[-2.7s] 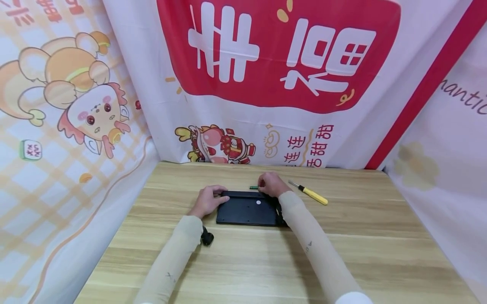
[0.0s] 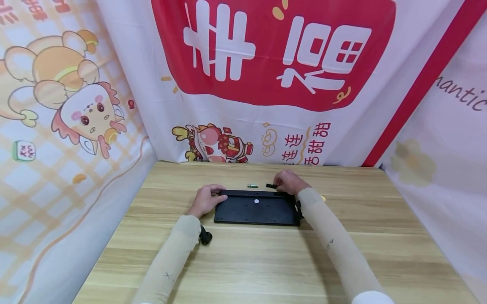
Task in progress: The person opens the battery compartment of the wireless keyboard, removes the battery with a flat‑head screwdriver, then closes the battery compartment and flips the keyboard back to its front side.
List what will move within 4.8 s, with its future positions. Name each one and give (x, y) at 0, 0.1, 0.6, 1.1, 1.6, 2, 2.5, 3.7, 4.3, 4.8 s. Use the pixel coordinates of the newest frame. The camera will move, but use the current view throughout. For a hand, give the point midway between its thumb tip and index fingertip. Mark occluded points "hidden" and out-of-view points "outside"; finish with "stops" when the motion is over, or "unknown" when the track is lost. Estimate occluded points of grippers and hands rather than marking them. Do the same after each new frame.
black battery cover: (272, 186) (272, 186) (277, 184) (280, 187) (281, 192) stops
right hand: (272, 188) (272, 188) (278, 186) (282, 187) (282, 191) (281, 194) stops

